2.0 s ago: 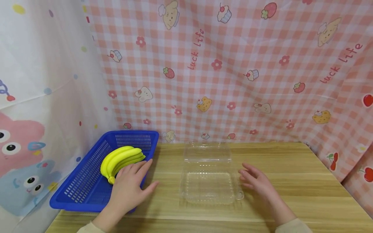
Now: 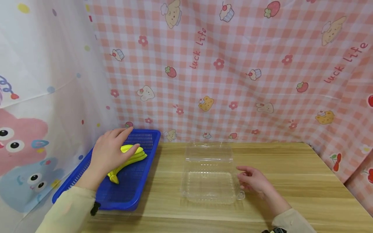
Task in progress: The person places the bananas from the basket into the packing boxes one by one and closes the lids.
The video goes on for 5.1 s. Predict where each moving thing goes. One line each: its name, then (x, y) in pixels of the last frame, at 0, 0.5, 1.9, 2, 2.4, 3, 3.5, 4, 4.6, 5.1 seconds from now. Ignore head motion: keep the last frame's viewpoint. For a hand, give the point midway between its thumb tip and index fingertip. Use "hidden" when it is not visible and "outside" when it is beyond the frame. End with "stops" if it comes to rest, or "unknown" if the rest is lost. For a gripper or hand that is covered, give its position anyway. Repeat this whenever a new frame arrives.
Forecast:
left hand: (137, 136) (135, 131) (135, 135) (135, 136) (137, 140) (138, 146) (139, 149) stops

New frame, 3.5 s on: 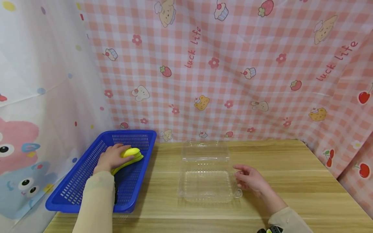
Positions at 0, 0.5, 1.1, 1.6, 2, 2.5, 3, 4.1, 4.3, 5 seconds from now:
yellow banana bunch: (124, 160) (124, 160) (123, 161) (124, 160) (124, 157) (124, 154) (125, 151) (131, 144) (133, 143) (150, 140)
left hand: (135, 150) (135, 151) (135, 153) (134, 150) (134, 148) (133, 144) (134, 141) (141, 135) (144, 134) (161, 136)

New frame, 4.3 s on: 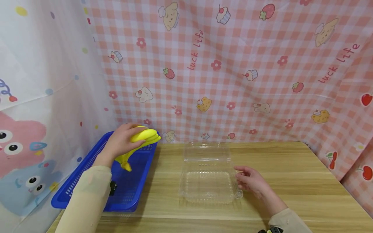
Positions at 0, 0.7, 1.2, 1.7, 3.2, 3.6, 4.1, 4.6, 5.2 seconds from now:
yellow banana bunch: (137, 142) (153, 140) (170, 144) (186, 151) (210, 176) (212, 179) stops
left hand: (147, 134) (164, 136) (181, 143) (197, 152) (221, 175) (223, 179) (223, 181) (222, 179) (223, 175)

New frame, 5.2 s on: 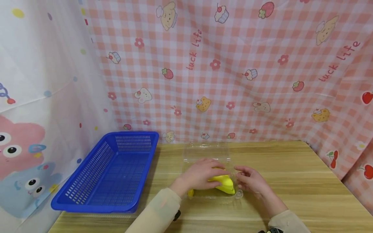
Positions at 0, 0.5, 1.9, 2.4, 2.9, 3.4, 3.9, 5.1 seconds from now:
left hand: (223, 176) (211, 163) (181, 148) (179, 148) (180, 150) (180, 151) (181, 149) (181, 142)
right hand: (232, 169) (233, 167) (232, 152) (231, 151) (231, 150) (229, 151) (227, 150) (229, 142)

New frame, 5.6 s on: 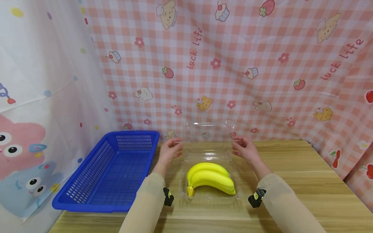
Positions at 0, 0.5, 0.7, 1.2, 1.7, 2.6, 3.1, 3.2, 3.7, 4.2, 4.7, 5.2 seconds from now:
clear plastic clamshell box: (209, 166) (210, 166) (209, 167) (209, 170) (210, 173) (210, 176) stops
left hand: (181, 141) (182, 144) (181, 145) (180, 151) (180, 157) (178, 167) (179, 172) (179, 174) (180, 177) (180, 178) (182, 175) (180, 174)
right hand: (230, 140) (231, 142) (232, 144) (233, 149) (235, 155) (235, 166) (236, 171) (236, 171) (237, 172) (237, 174) (238, 172) (238, 171)

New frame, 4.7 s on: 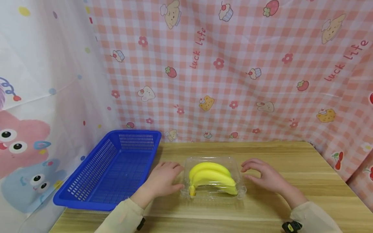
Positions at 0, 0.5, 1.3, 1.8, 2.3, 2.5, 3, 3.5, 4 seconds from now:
left hand: (183, 174) (181, 174) (180, 178) (183, 183) (183, 185) stops
right hand: (240, 172) (240, 171) (240, 175) (238, 179) (237, 181) stops

